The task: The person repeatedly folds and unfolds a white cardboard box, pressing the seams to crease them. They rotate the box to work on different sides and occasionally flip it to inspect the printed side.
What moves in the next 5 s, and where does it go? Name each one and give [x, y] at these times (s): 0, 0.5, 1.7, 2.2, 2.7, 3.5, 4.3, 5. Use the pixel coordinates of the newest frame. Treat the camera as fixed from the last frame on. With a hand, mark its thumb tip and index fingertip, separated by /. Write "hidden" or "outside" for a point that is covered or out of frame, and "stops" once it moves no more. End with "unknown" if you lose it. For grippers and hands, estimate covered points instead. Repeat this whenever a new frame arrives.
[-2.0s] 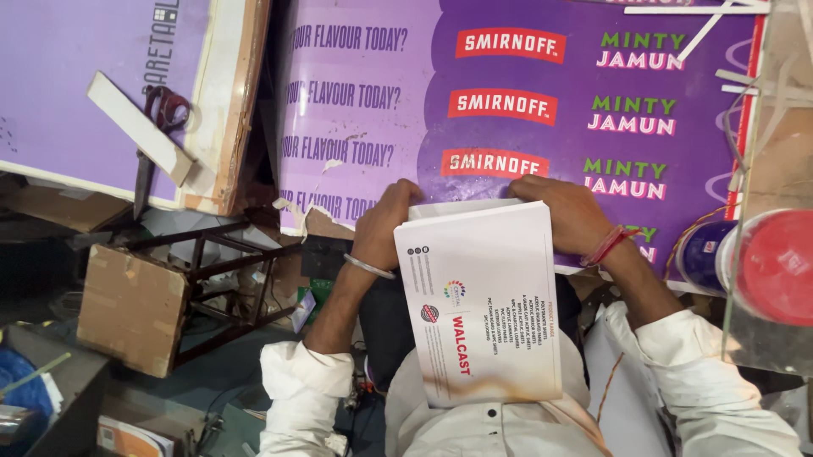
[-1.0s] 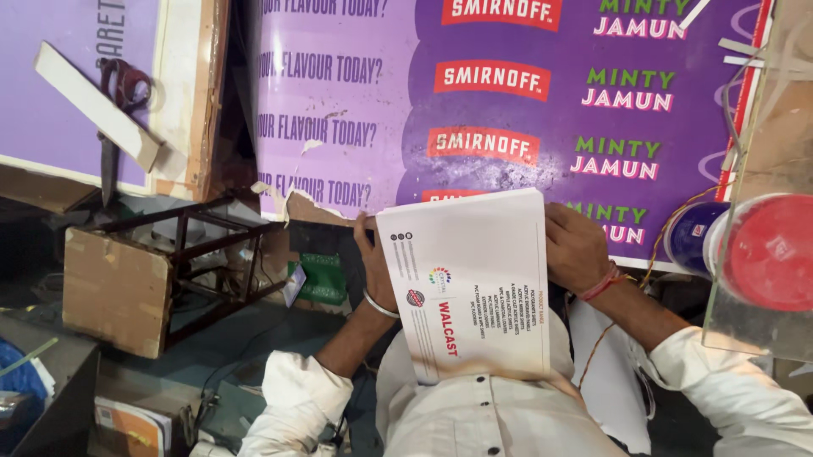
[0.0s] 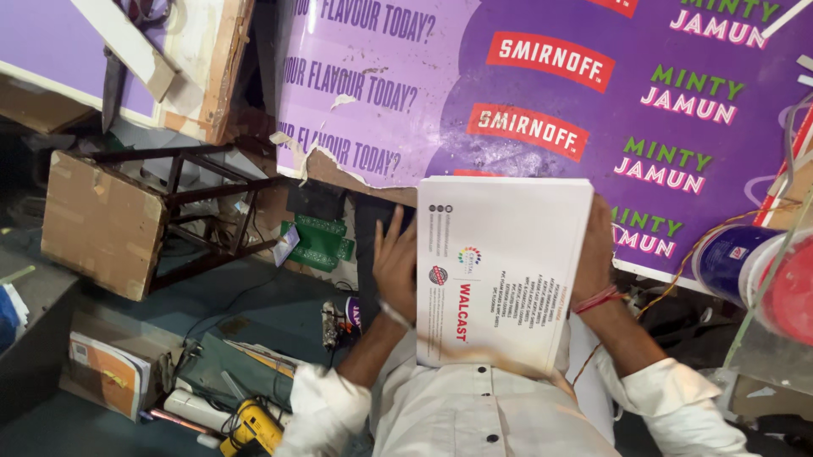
white printed cardboard cover with grey inside: [498, 273] [510, 206] [492, 297] [489, 302] [485, 300] [484, 312] [490, 312] [492, 300]
left hand: [431, 252]/[425, 228] [387, 283]/[391, 262] [349, 390]/[422, 378] [449, 191]/[429, 137] [450, 194]/[432, 131] [451, 197]/[440, 138] [457, 175]/[450, 141] [502, 197]/[502, 139]
right hand: [540, 224]/[550, 193] [621, 183]/[625, 179] [542, 215]/[543, 207] [547, 185]/[580, 154] [547, 185]/[582, 149] [542, 192]/[574, 153] [538, 174]/[554, 152] [495, 206]/[514, 149]

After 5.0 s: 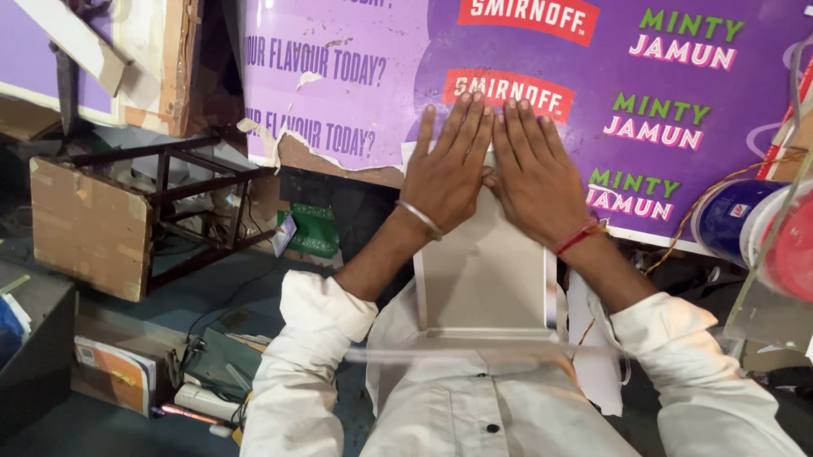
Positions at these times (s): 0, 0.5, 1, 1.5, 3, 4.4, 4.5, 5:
white printed cardboard cover with grey inside: [485, 273] [489, 250] [473, 191] hidden hidden hidden hidden hidden
white printed cardboard cover with grey inside: outside outside outside outside [575, 233] [424, 145] [424, 143] [422, 138]
left hand: [491, 167]/[487, 105] [419, 234]/[409, 209] [405, 236]/[405, 226] [532, 174]/[542, 146] [321, 194]/[308, 153] [518, 165]/[499, 85] [520, 168]/[498, 85] [517, 160]/[493, 69]
right hand: [483, 176]/[499, 114] [543, 192]/[547, 151] [601, 184]/[613, 153] [547, 208]/[551, 198] [667, 226]/[688, 78] [545, 112]/[535, 73] [538, 117]/[537, 73] [540, 132]/[601, 72]

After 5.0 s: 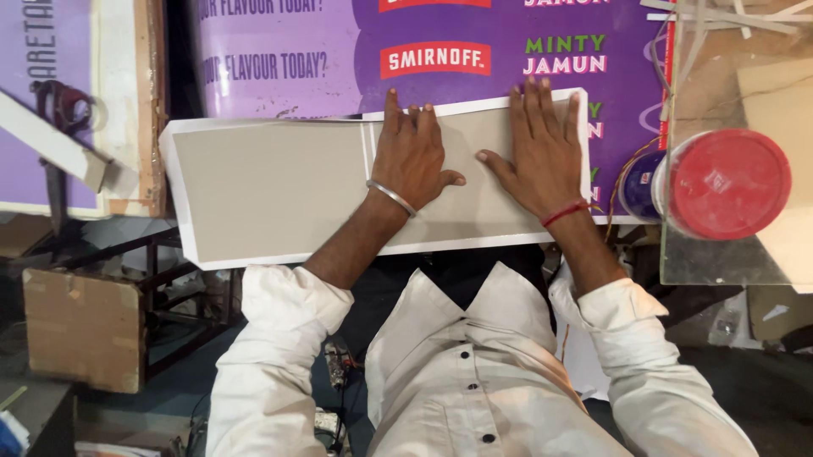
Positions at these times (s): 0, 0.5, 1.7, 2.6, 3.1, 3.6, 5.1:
white printed cardboard cover with grey inside: [373, 180] [372, 173] [370, 180] [395, 159] [395, 152] [399, 152] [384, 192]
left hand: [465, 184]/[426, 109] [465, 180]/[424, 103] [335, 170]/[311, 101] [358, 183]/[322, 150] [317, 210]/[262, 185] [380, 177]/[327, 138] [333, 246]/[289, 230]
right hand: [480, 155]/[521, 94] [476, 146]/[512, 96] [493, 134]/[527, 78] [362, 172]/[341, 126] [361, 161]/[341, 127] [363, 171]/[338, 131] [384, 147]/[372, 105]

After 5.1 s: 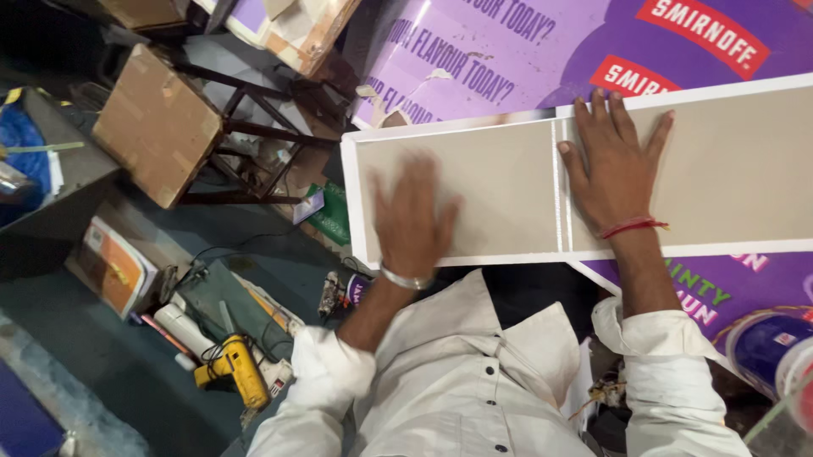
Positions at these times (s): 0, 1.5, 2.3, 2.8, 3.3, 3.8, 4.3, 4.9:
white printed cardboard cover with grey inside: [563, 185] [539, 188] [526, 180] [478, 193] [469, 32] [539, 185] [496, 128] [525, 155]
left hand: [455, 202]/[427, 164] [456, 253]/[452, 248] [457, 256]/[451, 249] [398, 259]/[375, 228] [296, 247]/[311, 216] [455, 205]/[449, 194] [430, 179]/[429, 173] [649, 164]/[680, 101]
right hand: [560, 145]/[577, 100] [323, 141]/[344, 137] [303, 194]/[303, 177] [497, 110]/[505, 78] [801, 63]/outside [523, 253]/[530, 239] [692, 280]/[719, 264] [669, 293]/[733, 290]

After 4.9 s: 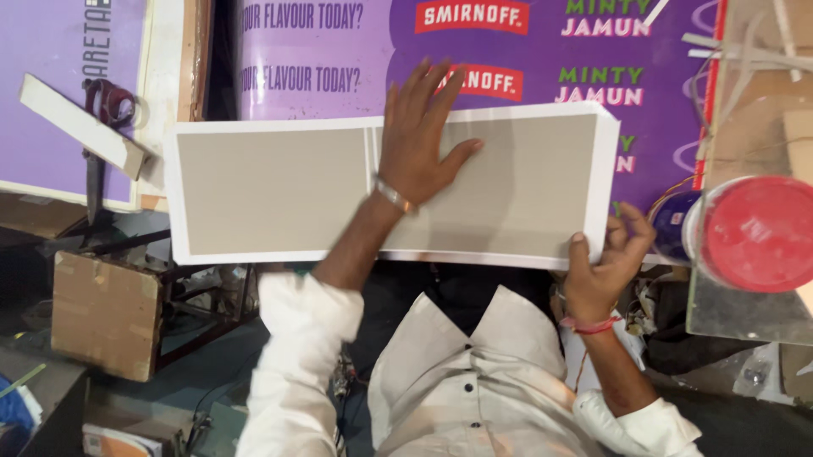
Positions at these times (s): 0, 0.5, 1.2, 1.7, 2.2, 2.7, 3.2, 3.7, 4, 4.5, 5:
white printed cardboard cover with grey inside: [381, 190] [387, 182] [382, 200] [410, 193] [420, 189] [418, 190] [417, 190] [429, 191] stops
left hand: [478, 146]/[461, 89] [505, 143]/[499, 116] [515, 219]/[498, 150] [379, 198]/[371, 123] [393, 186]/[372, 131] [340, 217]/[284, 142] [331, 219]/[257, 140] [421, 191]/[375, 126] [347, 170]/[279, 148] [463, 169]/[417, 114] [522, 256]/[522, 230]
right hand: [579, 234]/[624, 205] [521, 166]/[560, 82] [523, 189]/[534, 144] [553, 159]/[561, 111] [414, 201]/[407, 116] [411, 204]/[409, 126] [411, 196]/[412, 118] [451, 165]/[473, 106] [517, 145]/[549, 94] stops

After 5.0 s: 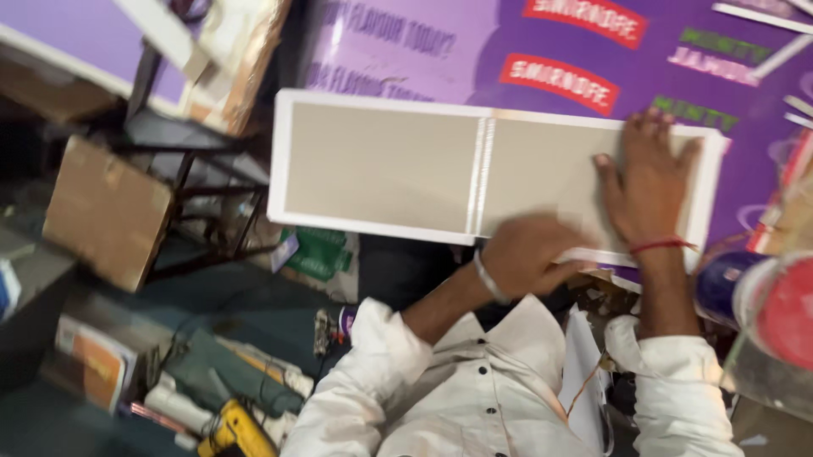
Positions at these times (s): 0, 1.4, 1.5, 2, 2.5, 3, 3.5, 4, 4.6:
white printed cardboard cover with grey inside: [485, 178] [464, 279] [478, 294] [508, 318] [506, 319] [502, 319] [501, 323] [498, 325] [489, 334]
left hand: [573, 265]/[580, 240] [348, 200]/[351, 196] [373, 188]/[373, 184] [471, 197]/[455, 161] [474, 199]/[466, 148] [475, 201]/[468, 149] [473, 200]/[463, 149] [478, 202]/[472, 138] [484, 196]/[486, 156]
right hand: [598, 155]/[636, 115] [502, 392]/[456, 354] [565, 404]/[486, 381] [595, 443]/[541, 391] [578, 214]/[604, 197] [571, 214]/[607, 179] [572, 217]/[611, 182] [569, 216]/[614, 168] [552, 220]/[577, 180]

